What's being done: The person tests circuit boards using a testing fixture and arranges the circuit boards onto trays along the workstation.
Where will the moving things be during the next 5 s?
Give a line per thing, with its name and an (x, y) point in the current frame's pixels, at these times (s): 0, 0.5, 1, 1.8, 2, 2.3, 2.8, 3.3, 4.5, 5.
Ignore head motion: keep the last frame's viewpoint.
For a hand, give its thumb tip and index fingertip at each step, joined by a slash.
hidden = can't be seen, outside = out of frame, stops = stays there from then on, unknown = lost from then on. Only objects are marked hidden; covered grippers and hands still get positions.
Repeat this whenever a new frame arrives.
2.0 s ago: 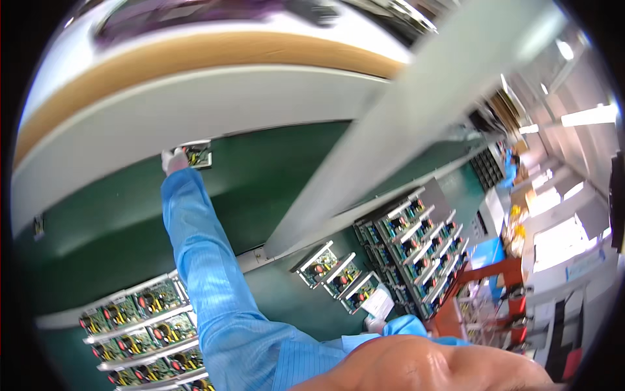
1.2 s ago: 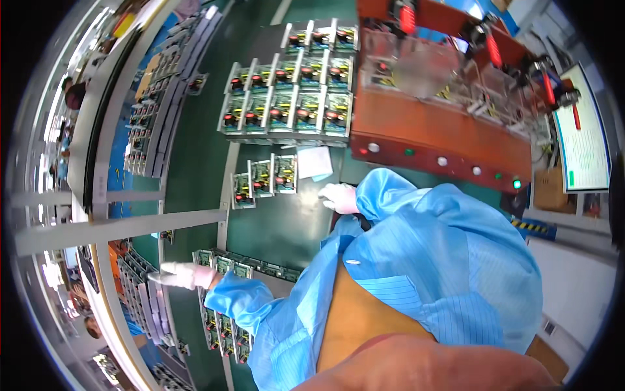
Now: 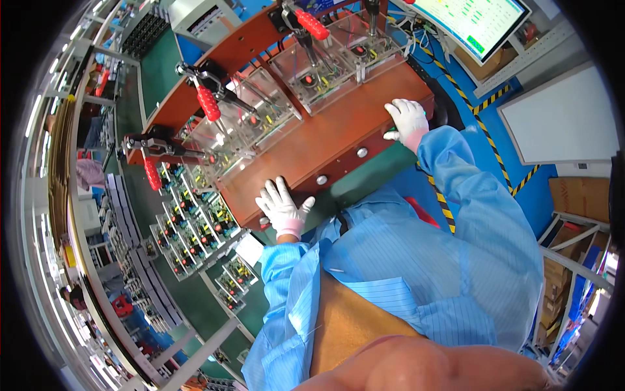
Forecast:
circuit board in metal frame: (366, 52) (366, 52) (366, 52) (367, 54) (367, 55) (392, 75) (306, 263) (286, 342) hidden hidden
red-handled toggle clamp: (376, 5) (373, 5) (370, 6) outside outside outside outside outside outside outside
right hand: (389, 132)/(388, 104) (410, 19)/(416, 3) (386, 5)/outside outside outside outside outside outside outside outside

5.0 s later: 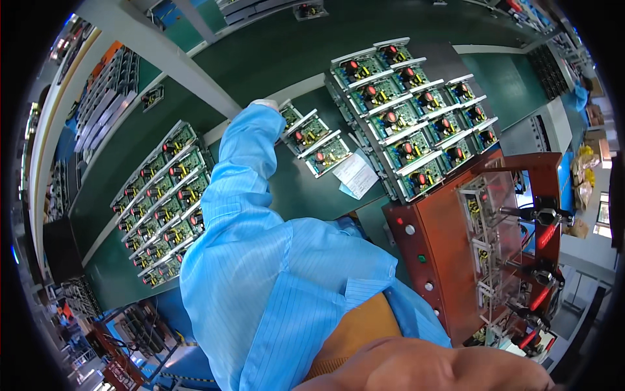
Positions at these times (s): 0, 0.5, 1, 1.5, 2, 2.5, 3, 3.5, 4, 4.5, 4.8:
circuit board in metal frame: (286, 117) (282, 118) (273, 100) (457, 318) (473, 327) (482, 313) (489, 316) (490, 318) (494, 320) stops
left hand: (277, 120)/(265, 119) (278, 123)/(269, 120) (265, 106)/(255, 104) (441, 301)/(448, 291) (468, 315)/(472, 310) (479, 300)/(485, 293) (464, 314)/(478, 307) stops
right hand: (553, 327)/(556, 323) (552, 340)/(554, 336) (541, 347)/(545, 342) (552, 334)/(557, 330) (554, 329)/(560, 325) (553, 336)/(558, 330) (564, 327)/(565, 321) (562, 344)/(564, 340) (535, 359)/(538, 359) stops

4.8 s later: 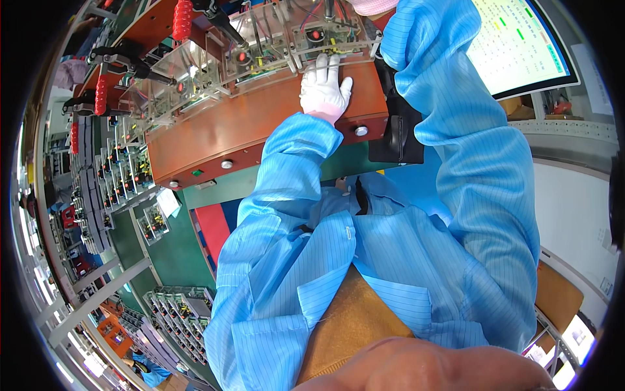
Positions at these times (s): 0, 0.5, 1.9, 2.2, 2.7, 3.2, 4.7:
circuit board in metal frame: (146, 229) (146, 229) (146, 229) (146, 229) (146, 229) (146, 229) (164, 221)
left hand: (350, 80)/(336, 56) (350, 79)/(336, 55) (350, 80)/(335, 56) (353, 78)/(338, 55) (356, 79)/(339, 56) (357, 100)/(348, 80) (158, 223)/(160, 229)
right hand: outside outside outside outside outside outside (247, 107)/(256, 104)

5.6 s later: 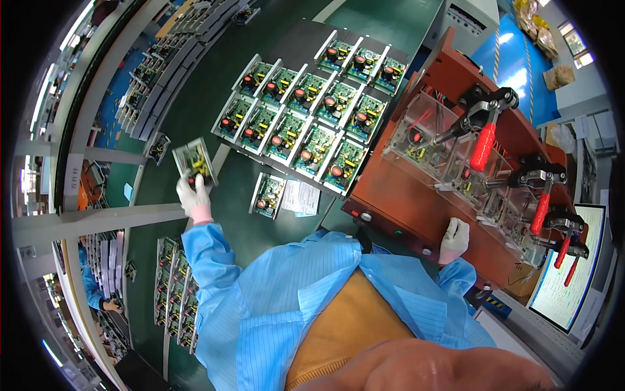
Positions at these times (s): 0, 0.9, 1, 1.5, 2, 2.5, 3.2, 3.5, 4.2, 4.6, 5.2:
circuit board in metal frame: (194, 163) (312, 46) (310, 48) (308, 47) (307, 47) (307, 47) (307, 47) (307, 47) (309, 51) (309, 51) (304, 56)
circuit board in metal frame: (269, 195) (269, 195) (269, 195) (269, 195) (270, 197) (266, 197) (244, 47) (275, 39) (280, 42) stops
left hand: (202, 177)/(191, 170) (306, 50)/(300, 39) (299, 48)/(291, 34) (229, 178)/(219, 173) (263, 191)/(256, 190) (266, 205)/(259, 194) (240, 58)/(233, 49) (274, 42)/(269, 34) (334, 55)/(316, 40) (337, 60)/(317, 46) (289, 45)/(280, 37)
right hand: (453, 222)/(454, 220) (449, 229)/(449, 228) (449, 230)/(450, 228) (455, 217)/(454, 215) (457, 218)/(457, 217) (455, 218)/(455, 216) (453, 225)/(453, 224) (454, 231)/(453, 230) (452, 232)/(451, 230) (454, 229)/(453, 230) (454, 236)/(452, 231)

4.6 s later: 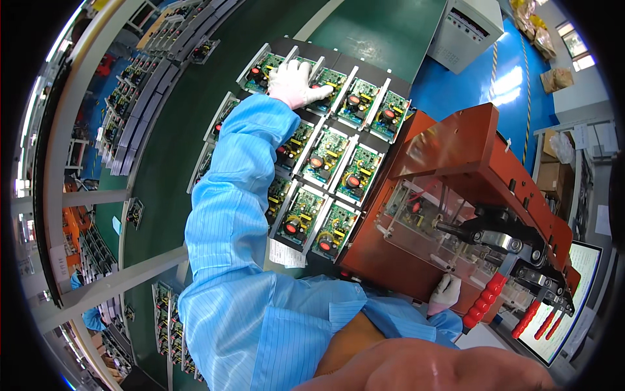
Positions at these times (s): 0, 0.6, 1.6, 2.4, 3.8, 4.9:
left hand: (328, 91)/(304, 72) (271, 71)/(261, 60) (292, 85)/(280, 72) (384, 127)/(385, 110) (248, 200)/(212, 192) unknown
right hand: (447, 278)/(446, 277) (446, 283)/(445, 278) (447, 280)/(447, 277) (445, 278)/(444, 278) (377, 272)/(384, 258) (319, 230)/(312, 210)

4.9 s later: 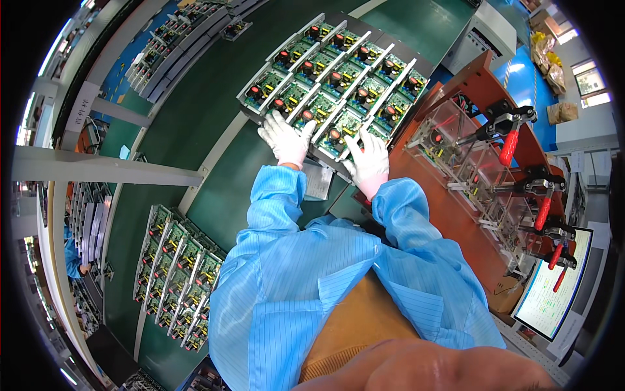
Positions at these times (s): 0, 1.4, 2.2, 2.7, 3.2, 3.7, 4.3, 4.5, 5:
right hand: (347, 161)/(348, 137) (347, 169)/(349, 167) (346, 177)/(347, 175) (341, 182)/(343, 183) (340, 181)/(342, 182) unknown

